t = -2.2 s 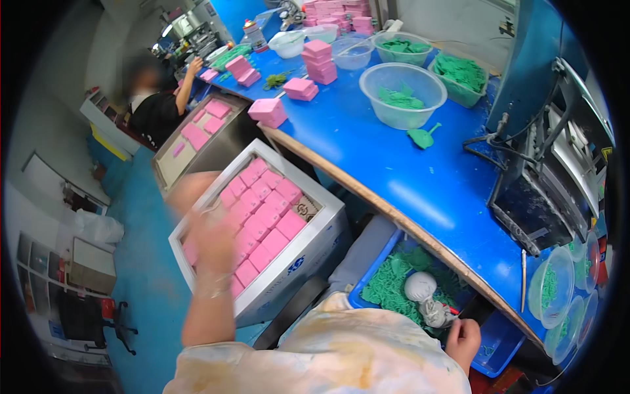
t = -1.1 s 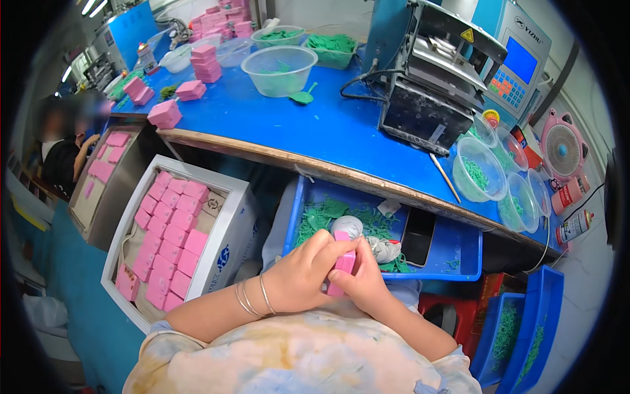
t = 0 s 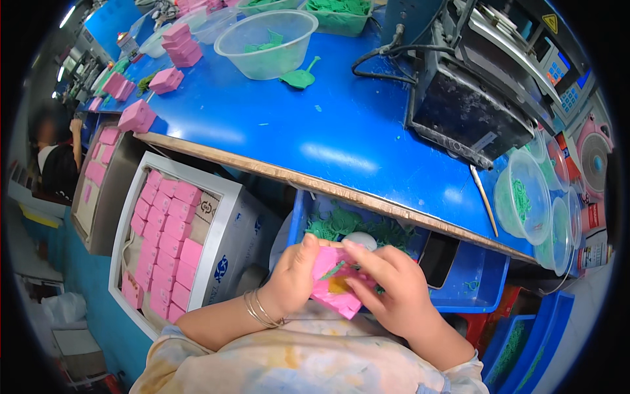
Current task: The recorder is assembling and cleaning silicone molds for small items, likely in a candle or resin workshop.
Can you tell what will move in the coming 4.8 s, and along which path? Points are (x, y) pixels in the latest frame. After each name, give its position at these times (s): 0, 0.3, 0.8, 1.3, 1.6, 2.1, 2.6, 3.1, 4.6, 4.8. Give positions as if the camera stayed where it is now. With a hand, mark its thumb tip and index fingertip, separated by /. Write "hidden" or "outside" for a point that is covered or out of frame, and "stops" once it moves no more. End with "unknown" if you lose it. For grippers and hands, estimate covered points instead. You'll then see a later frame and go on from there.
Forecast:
pink silicone mold: (337, 281) (321, 288) (340, 219) (376, 145) (376, 145) (376, 145) (376, 145) (370, 160) (335, 277) (327, 257)
green wax lattice piece: (334, 271) (324, 280) (424, 245) (401, 245) (398, 241) (399, 235) (363, 143) hidden hidden hidden
left hand: (307, 233)/(350, 254) (293, 239)/(331, 259) (361, 267)/(311, 195) (413, 283)/(418, 216) (408, 259)/(417, 235) (408, 253)/(417, 231) (353, 145)/(375, 122) (377, 218)/(374, 129) (349, 340)/(352, 232) (319, 312)/(359, 209)
right hand: (354, 281)/(347, 249) (341, 301)/(331, 282) (438, 262)/(448, 258) (410, 263)/(426, 256) (405, 254)/(419, 245) (404, 250)/(417, 243) (407, 251)/(414, 246) (400, 257)/(402, 251) (540, 117)/(494, 115) (542, 116)/(512, 113)

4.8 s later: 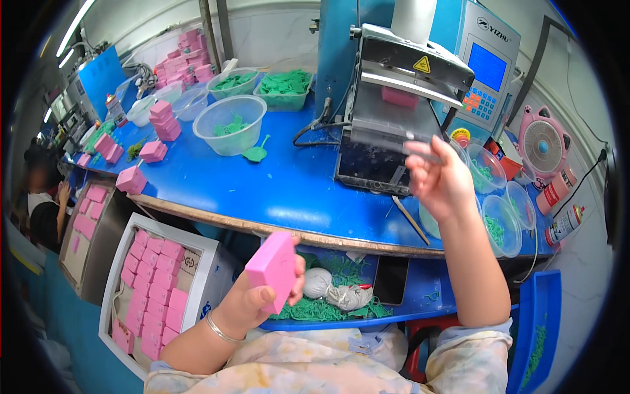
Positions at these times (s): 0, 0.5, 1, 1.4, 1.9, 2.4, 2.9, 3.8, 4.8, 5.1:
pink silicone mold: (273, 271) (327, 229) (311, 232) (329, 272) (355, 223) (402, 112) (396, 99) hidden hidden hidden
pink silicone mold: (399, 97) (368, 229) (286, 190) (286, 190) (286, 190) (286, 190) (286, 190) (185, 269) (188, 257) (188, 257)
pink silicone mold: (178, 299) (178, 299) (178, 299) (178, 299) (178, 299) (178, 299) hidden hidden (233, 270) (313, 272)
clear plastic plate: (396, 126) (345, 280) (325, 278) (315, 274) (346, 262) (402, 152) (402, 127) hidden hidden (394, 134)
left hand: (268, 300)/(295, 242) (333, 265)/(323, 185) (317, 262)/(302, 210) (324, 290)/(328, 289) (325, 332)/(350, 262) outside (290, 214)/(274, 172) (192, 275)/(177, 267) (239, 282)/(228, 244) (325, 319)/(319, 266)
right hand: (437, 137)/(409, 146) (389, 282)/(354, 272) (348, 312)/(322, 287) (339, 316)/(324, 307) (394, 307)/(359, 277) (458, 168)/(423, 150) (447, 146)/(425, 156) (468, 152)/(453, 149) (317, 314)/(317, 280) (304, 303)/(319, 267)

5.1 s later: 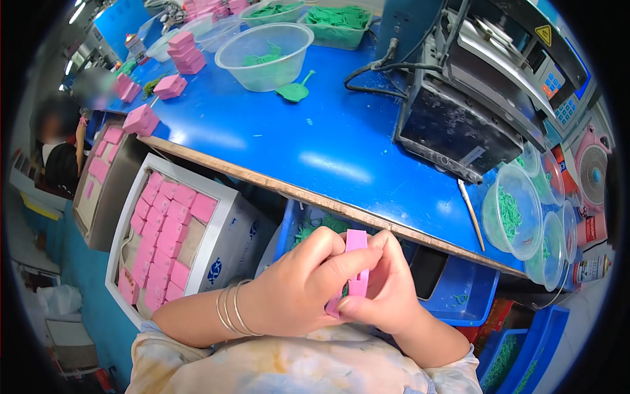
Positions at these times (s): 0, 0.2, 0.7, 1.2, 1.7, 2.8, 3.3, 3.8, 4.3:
pink silicone mold: (354, 264) (368, 258) (369, 245) (417, 202) (415, 196) (415, 196) (417, 195) (406, 217) (374, 232)
green wax lattice piece: hidden (387, 260) (365, 257) (331, 233) (390, 238) (359, 254) (302, 123) hidden hidden
left hand: (352, 318)/(364, 258) (348, 276)/(347, 217) (374, 282)/(357, 263) (292, 239)/(316, 250) (337, 262)/(339, 252) (346, 269)/(362, 258) (290, 130)/(298, 141) (364, 264)/(365, 144) (372, 253)/(368, 219)
right hand: (335, 304)/(362, 257) (412, 268)/(373, 247) (388, 269)/(361, 253) (406, 226)/(436, 214) (364, 261)/(353, 245) (345, 275)/(358, 288) (391, 234)/(424, 222) (413, 227)/(405, 194) (382, 245)/(391, 222)

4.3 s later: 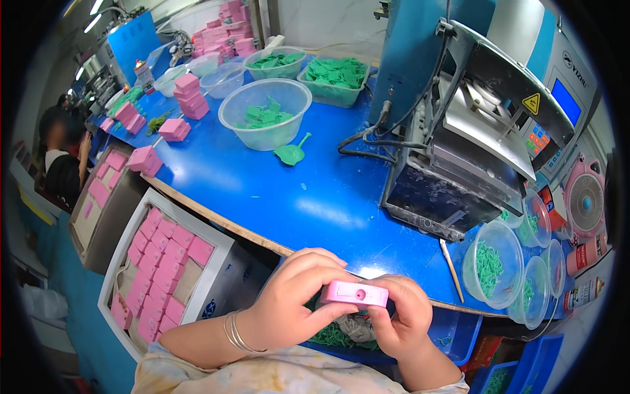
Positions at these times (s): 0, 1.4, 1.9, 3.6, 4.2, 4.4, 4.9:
pink silicone mold: hidden hidden hidden (350, 259) (311, 225) (311, 225) (314, 217)
pink silicone mold: (355, 295) (307, 298) (314, 286) (336, 255) (376, 330) (374, 332) (497, 190)
clear plastic plate: (472, 161) (469, 165) (471, 162) (351, 323) (365, 319) (364, 318) (460, 258)
left hand: (353, 311)/(350, 284) (259, 257)/(351, 295) (279, 255)/(350, 283) (349, 295)/(352, 221) (360, 334)/(376, 337) (359, 342)/(377, 339) (320, 238)/(291, 184)
right hand: (363, 304)/(372, 285) (516, 181)/(486, 179) (518, 183)/(487, 178) (378, 368)/(358, 327) (357, 365)/(343, 342) (356, 367)/(343, 342) (507, 326)/(474, 262)

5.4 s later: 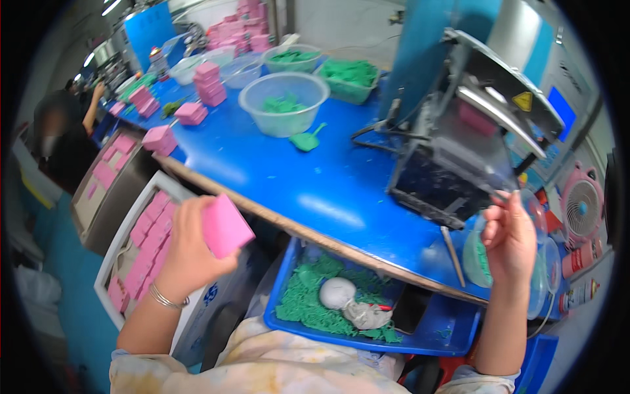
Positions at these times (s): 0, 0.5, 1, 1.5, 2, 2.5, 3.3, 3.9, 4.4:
pink silicone mold: (225, 226) (193, 254) (199, 251) stops
pink silicone mold: hidden hidden hidden (180, 293) (315, 311) (374, 290) (382, 283) (352, 330) (347, 328)
green wax lattice piece: hidden hidden hidden hidden hidden (386, 294) (372, 296) (370, 245) (361, 221)
left hand: (230, 248)/(216, 201) (200, 265)/(180, 242) (194, 256)/(191, 253) (177, 283)/(177, 274) (324, 331)/(338, 281) (358, 318)/(360, 258) (357, 287)/(351, 288) (351, 247)/(349, 247) (352, 236)/(355, 237)
right hand: (520, 194)/(497, 192) (523, 195)/(510, 185) (526, 193)/(511, 185) (519, 220)/(503, 227) (316, 344)/(337, 297) (418, 282)/(367, 273) (410, 281)/(388, 281) (359, 310)/(320, 321) (351, 311)/(315, 320)

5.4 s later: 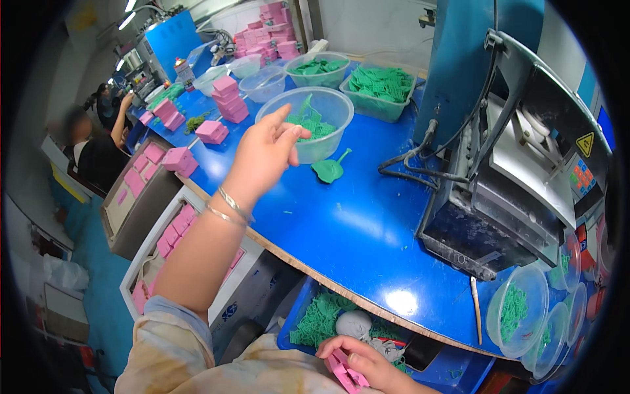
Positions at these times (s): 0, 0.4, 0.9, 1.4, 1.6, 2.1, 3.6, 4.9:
pink silicone mold: (346, 371) (355, 361) (337, 377) (347, 360) (339, 353) (309, 315) (310, 317) (373, 327)
clear plastic plate: (507, 217) (507, 217) (507, 217) (507, 217) (507, 217) (510, 199) (509, 208) (386, 362)
left hand: (296, 132)/(297, 119) (352, 371)/(362, 325) (328, 380)/(340, 361) (334, 373)/(350, 355) (330, 371)/(344, 323) (274, 309)/(348, 315) (278, 310)/(347, 312) (369, 358)/(383, 278)
right hand: (350, 354)/(323, 355) (382, 341)/(349, 334) outside/(354, 376) (340, 373)/(356, 358) (433, 340)/(436, 300) (551, 214)/(522, 209) (552, 227)/(522, 217) outside/(381, 348)

